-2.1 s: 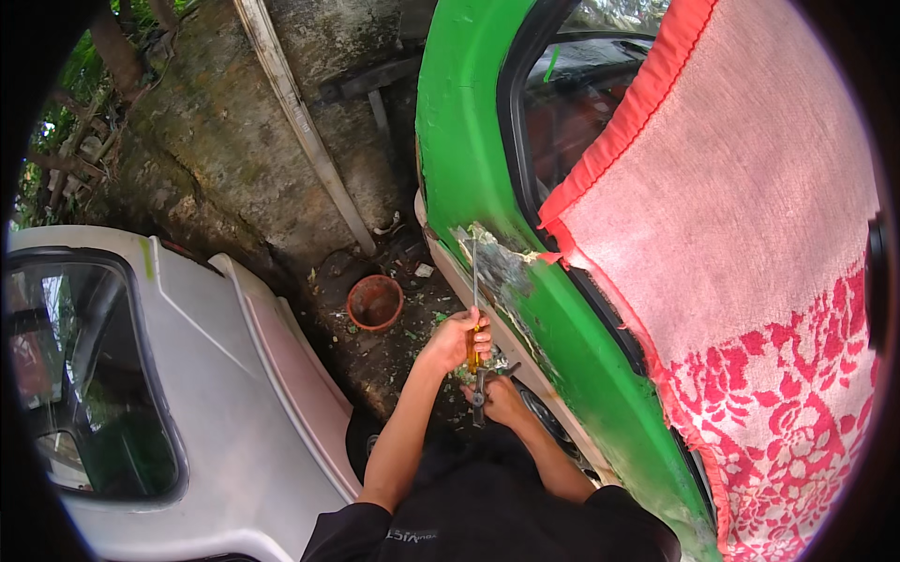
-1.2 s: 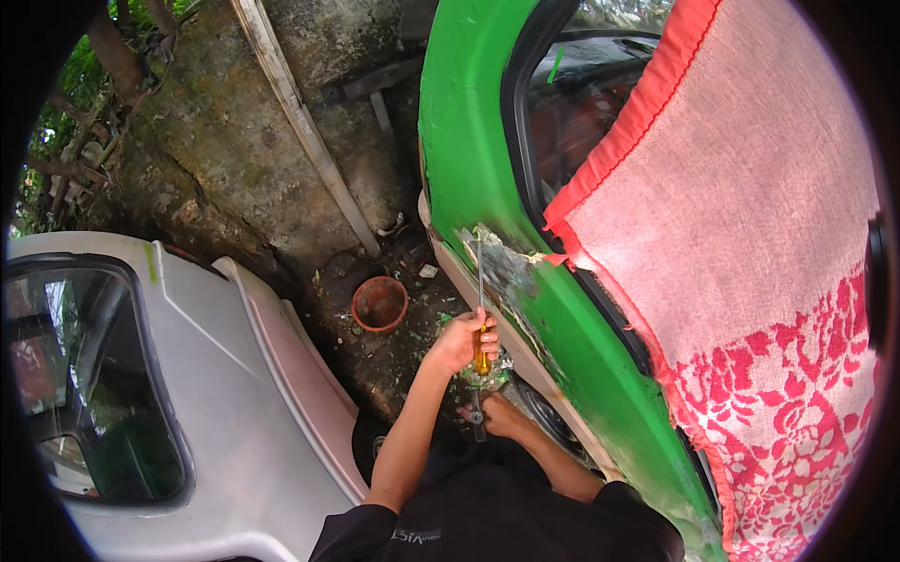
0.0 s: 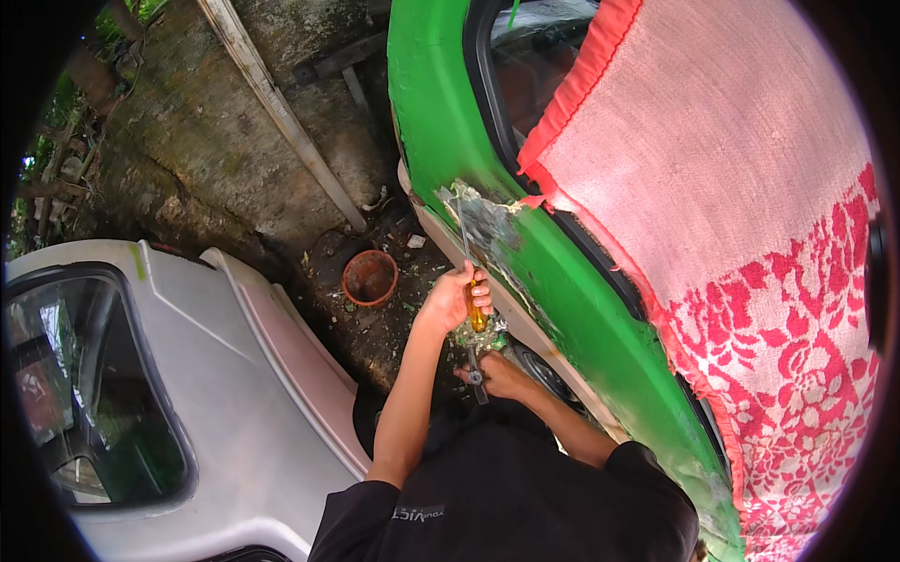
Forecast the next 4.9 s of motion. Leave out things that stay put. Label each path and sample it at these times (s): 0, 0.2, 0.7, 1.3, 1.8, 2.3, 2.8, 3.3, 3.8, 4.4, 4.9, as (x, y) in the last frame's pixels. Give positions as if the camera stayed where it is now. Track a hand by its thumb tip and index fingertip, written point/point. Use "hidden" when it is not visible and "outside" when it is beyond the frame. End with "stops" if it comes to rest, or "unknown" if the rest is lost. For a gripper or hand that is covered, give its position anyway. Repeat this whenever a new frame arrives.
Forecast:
yellow-handled screwdriver: (470, 278) (470, 281) (468, 280) (466, 277) (469, 274) (471, 275) (469, 275) (478, 281) (467, 272) (454, 264) (470, 273)
metal hammer: (475, 378) (478, 373) (478, 382) (487, 367) (492, 361) (487, 362) (487, 362) (495, 377) (500, 370) (505, 363) (513, 363)
left hand: (468, 255)/(477, 280) (468, 255)/(476, 280) (465, 255)/(474, 281) (465, 254)/(474, 279) (467, 250)/(476, 277) (468, 250)/(478, 276) (467, 250)/(477, 276) (477, 272)/(489, 282) (482, 269)/(481, 283) (460, 260)/(460, 271) (469, 258)/(485, 271)
right hand: (457, 374)/(476, 379) (460, 365)/(477, 373) (459, 381)/(479, 383) (465, 366)/(486, 371) (472, 357)/(493, 364) (467, 357)/(485, 366) (471, 356)/(488, 365) (475, 375)/(492, 384) (482, 368)/(496, 373) (488, 366)/(496, 367) (492, 364)/(502, 367)

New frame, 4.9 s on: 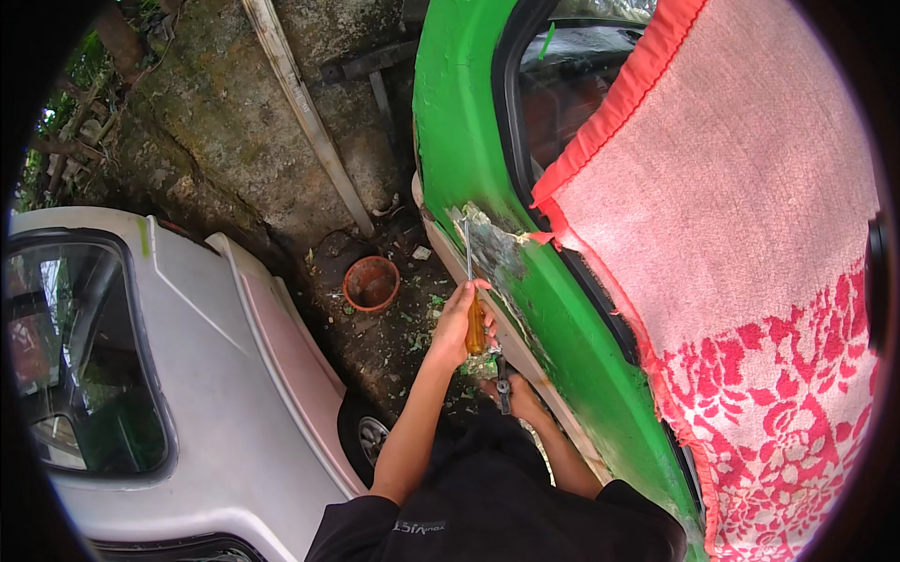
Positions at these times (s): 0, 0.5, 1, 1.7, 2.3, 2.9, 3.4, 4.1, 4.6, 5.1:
metal hammer: (503, 386) (498, 388) (503, 368) (504, 382) (510, 383) (507, 380) (514, 378) (499, 386) (487, 390) (489, 385)
left hand: (471, 280)/(486, 294) (483, 284)/(482, 292) (466, 269)/(465, 281) (473, 280)/(472, 289) (481, 281)/(478, 291) (476, 274)/(477, 285) (438, 273)/(439, 284) (473, 274)/(474, 286) (472, 262)/(479, 273) (467, 263)/(475, 271)
right hand: (483, 385)/(492, 389) (477, 384)/(488, 390) (481, 367)/(488, 374) (481, 382)/(494, 393) (487, 380)/(495, 390) (484, 379)/(491, 385) (492, 374)/(501, 391) (477, 384)/(492, 394) (469, 395)/(481, 380) (476, 393)/(497, 370)

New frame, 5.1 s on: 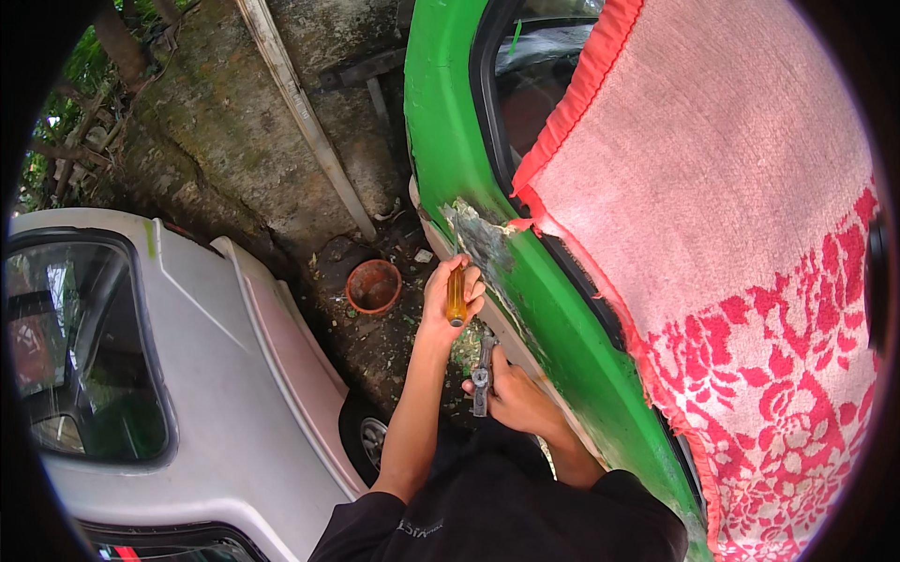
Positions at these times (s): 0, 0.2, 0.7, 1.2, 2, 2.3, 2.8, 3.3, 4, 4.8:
yellow-handled screwdriver: (457, 282) (453, 280) (470, 276) (469, 290) (461, 281) (462, 279) (466, 280) (461, 285) (455, 272) (442, 272)
metal hammer: (481, 377) (482, 372) (498, 371) (514, 368) (490, 373) (484, 358) (500, 391) (504, 362) (493, 338) (485, 330)
left hand: (457, 257)/(465, 265) (454, 252)/(462, 262) (468, 251)/(475, 261) (473, 263)/(476, 269) (468, 259)/(471, 258) (470, 258)/(472, 256) (475, 258)/(474, 255) (468, 264)/(472, 261) (462, 256)/(459, 261) (455, 255)/(449, 251)
right hand: (467, 384)/(488, 362) (467, 383)/(488, 358) (475, 360)/(491, 353) (489, 365)/(506, 361) (467, 372)/(484, 363) (469, 359)/(484, 350) (477, 373)/(494, 369) (477, 357)/(495, 355) (472, 337)/(486, 336) (466, 327)/(479, 329)

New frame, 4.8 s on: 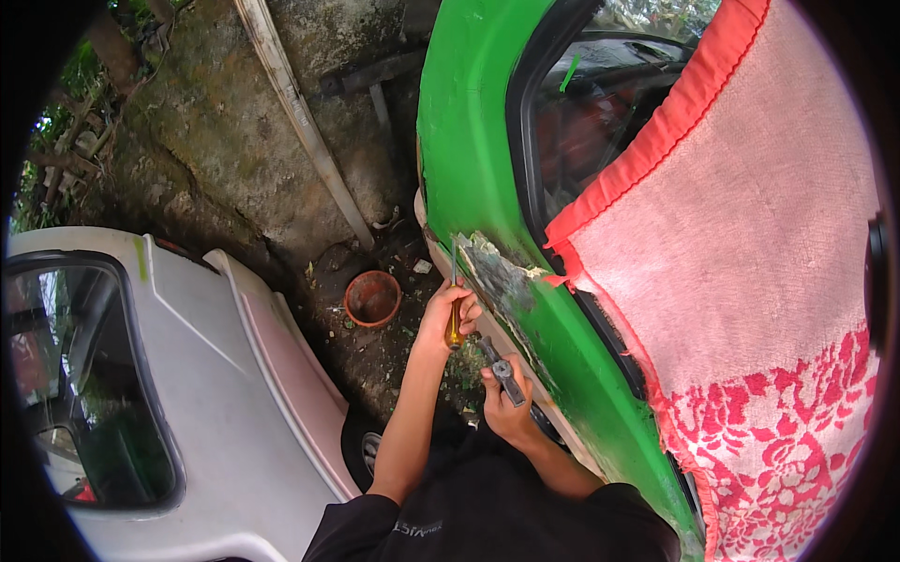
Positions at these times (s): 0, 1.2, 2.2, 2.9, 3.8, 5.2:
yellow-handled screwdriver: (456, 305) (470, 301) (467, 307) (477, 301) stops
metal hammer: (502, 370) (493, 376) (497, 392) (507, 373) (509, 360) (534, 392)
left hand: (469, 287)/(464, 283) (480, 279)/(472, 287) (478, 284)/(468, 290) (485, 278)/(476, 286) stops
right hand: (483, 367)/(495, 368) (476, 381)/(493, 374) (473, 384)/(492, 381) (488, 371)/(502, 367) (499, 368)/(513, 367) (502, 368)/(519, 365)

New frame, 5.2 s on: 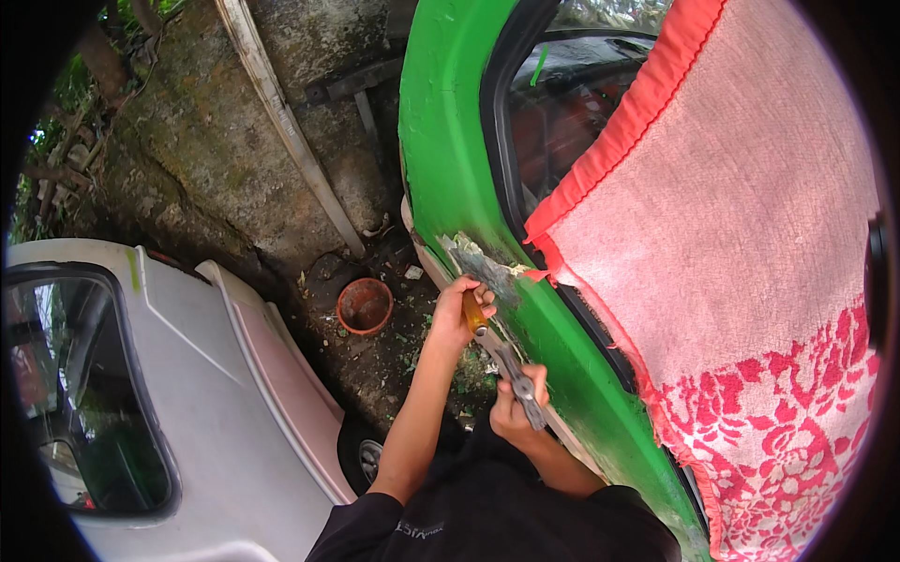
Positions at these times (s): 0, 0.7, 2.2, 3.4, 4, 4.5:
yellow-handled screwdriver: (470, 302) (469, 301) (447, 301) (446, 314) (447, 298) (453, 299)
metal hammer: (523, 388) (511, 367) (509, 379) (500, 381) (478, 384) (488, 355)
left hand: (477, 279)/(469, 281) (477, 280)/(469, 284) (454, 284)/(449, 284) (449, 293)/(456, 291) (453, 276)/(454, 278) (456, 277)/(461, 277)
right hand: (490, 365)/(507, 361) (487, 362)/(504, 357) (485, 369)/(502, 367) (479, 375)/(493, 374) (454, 377)/(475, 368) (469, 360)/(488, 353)

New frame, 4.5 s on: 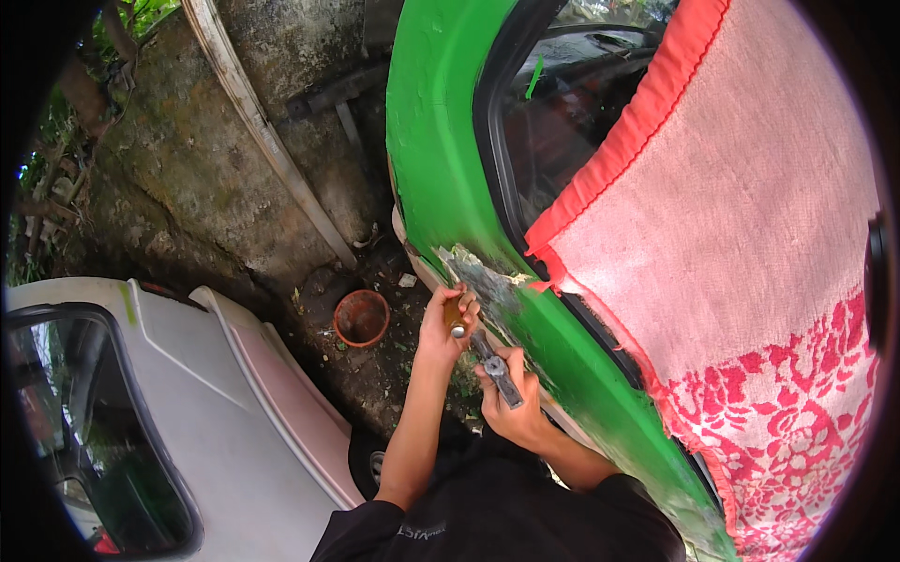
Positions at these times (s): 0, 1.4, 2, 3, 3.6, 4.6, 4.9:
yellow-handled screwdriver: (454, 312) (456, 303) (459, 308) (449, 329) (464, 335) stops
metal hammer: (495, 367) (476, 370) (502, 388) (506, 364) (491, 388) (500, 402) (498, 426)
left hand: (456, 289)/(460, 289) (454, 283)/(460, 283) (458, 283)/(466, 285) (444, 323)/(460, 323) (466, 319)/(473, 326) (467, 312)/(478, 316) (470, 311)/(472, 311)
right hand: (477, 373)/(495, 364) (466, 374)/(481, 357) (479, 373)/(497, 363) (503, 371)/(493, 380) (493, 400)/(487, 403) (500, 415)/(500, 409) (498, 428)/(499, 420)

